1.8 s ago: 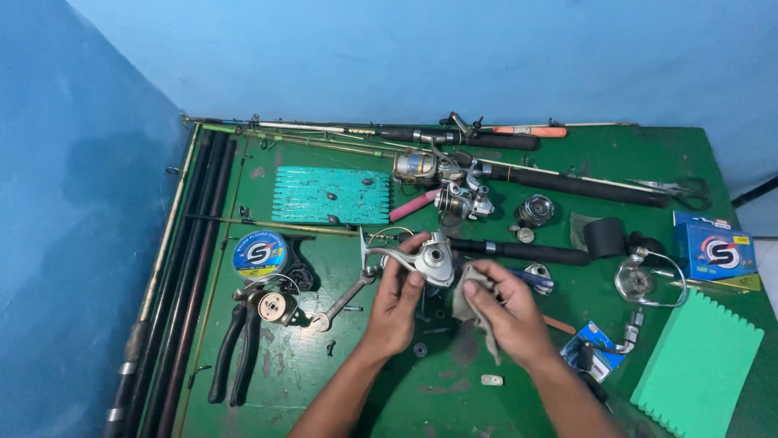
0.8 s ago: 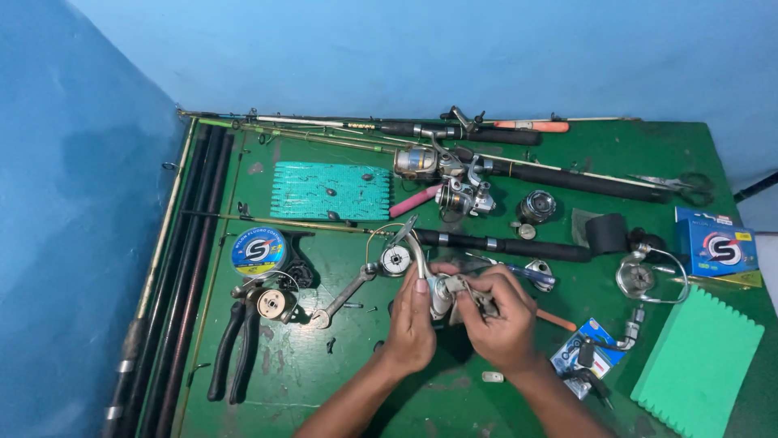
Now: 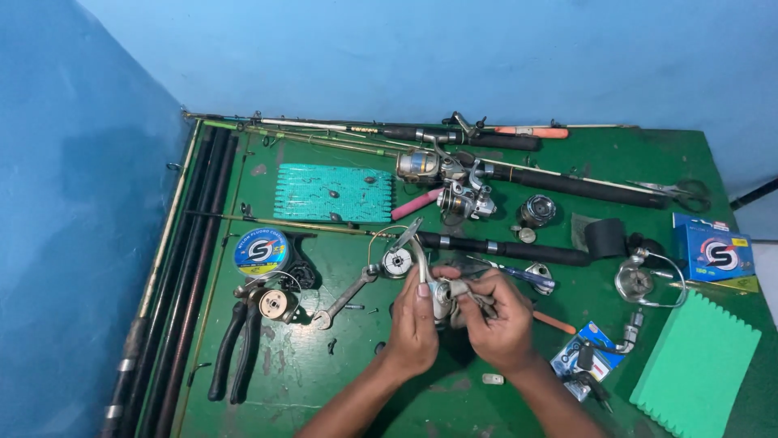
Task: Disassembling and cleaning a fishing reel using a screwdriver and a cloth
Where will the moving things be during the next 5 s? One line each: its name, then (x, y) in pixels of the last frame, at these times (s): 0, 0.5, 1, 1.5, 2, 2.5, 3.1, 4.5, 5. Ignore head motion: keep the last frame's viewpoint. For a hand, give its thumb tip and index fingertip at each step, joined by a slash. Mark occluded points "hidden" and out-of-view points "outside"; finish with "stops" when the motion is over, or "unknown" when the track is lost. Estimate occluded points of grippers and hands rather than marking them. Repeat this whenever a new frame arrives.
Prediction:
silver fishing reel body: (439, 297) (435, 290) stops
gray cleaning cloth: (468, 301) (487, 295) (475, 302) (469, 300) (451, 297) (445, 296) (455, 289) (446, 293) (461, 313)
left hand: (425, 287)/(452, 270) (419, 279)/(448, 267) (434, 291)/(453, 266) (440, 290)/(441, 274) (421, 276)/(430, 270) (422, 272)/(427, 271) (429, 276)/(429, 270) (419, 269)/(428, 269) (423, 273)/(433, 273)
right hand: (460, 297)/(470, 293) (486, 284)/(484, 264) (452, 295)/(459, 287) (451, 291)/(456, 275) (450, 301)/(449, 288) (446, 302)/(439, 290) (446, 298)/(439, 284) (446, 298)/(440, 284) (450, 303)/(451, 290)

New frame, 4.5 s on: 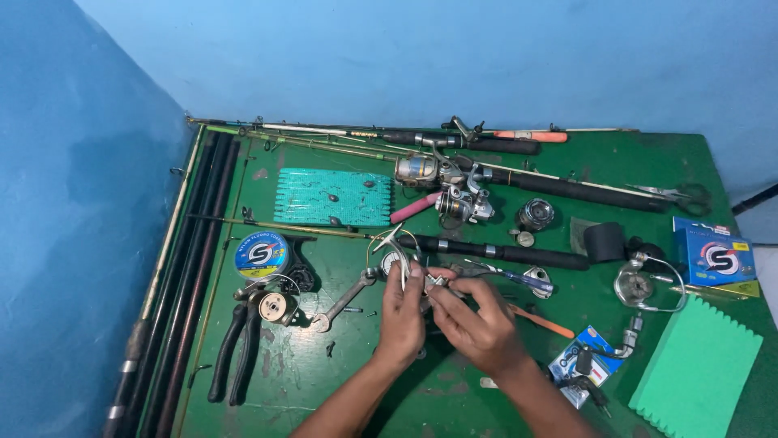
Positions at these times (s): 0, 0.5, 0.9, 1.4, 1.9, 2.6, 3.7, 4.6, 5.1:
gray cleaning cloth: (442, 296) (457, 315) (464, 303) (464, 302) (466, 302) (470, 301) (459, 307) (462, 315) (454, 297)
left hand: (416, 272)/(425, 272) (420, 276)/(429, 276) (422, 289)/(437, 267) (434, 280)/(439, 267) (411, 276)/(441, 267) (422, 283)/(448, 270) (416, 280)/(445, 268) (376, 263)/(429, 255) (397, 277)/(445, 273)
right hand: (443, 301)/(436, 287) (447, 305)/(447, 292) (448, 297)/(450, 284) (442, 296)/(445, 280) (441, 293)/(443, 284) (445, 288)/(450, 286) (444, 290)/(447, 286) (457, 310)/(447, 299) (455, 294)/(439, 280)

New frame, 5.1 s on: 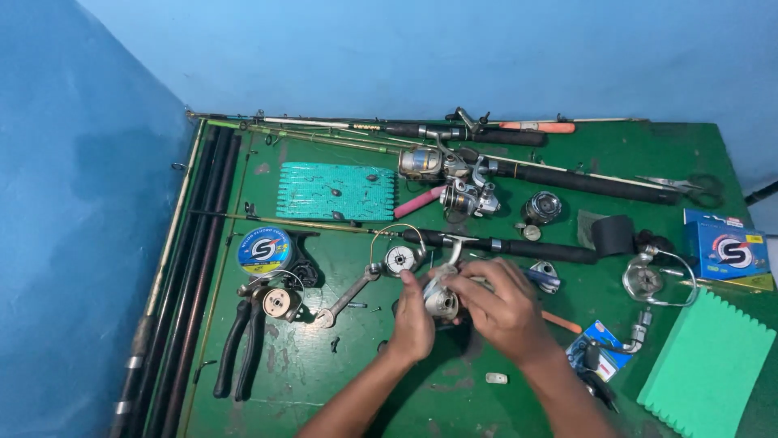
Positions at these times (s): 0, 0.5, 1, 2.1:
gray cleaning cloth: (462, 296) (465, 300) (519, 255) (491, 278)
left hand: (405, 275)/(453, 271) (412, 273)/(453, 275) (426, 259)/(448, 262) (462, 320)/(448, 280)
right hand: (463, 293)/(447, 278) (450, 314)/(437, 307) (532, 259)/(534, 240) (507, 278)/(510, 263)

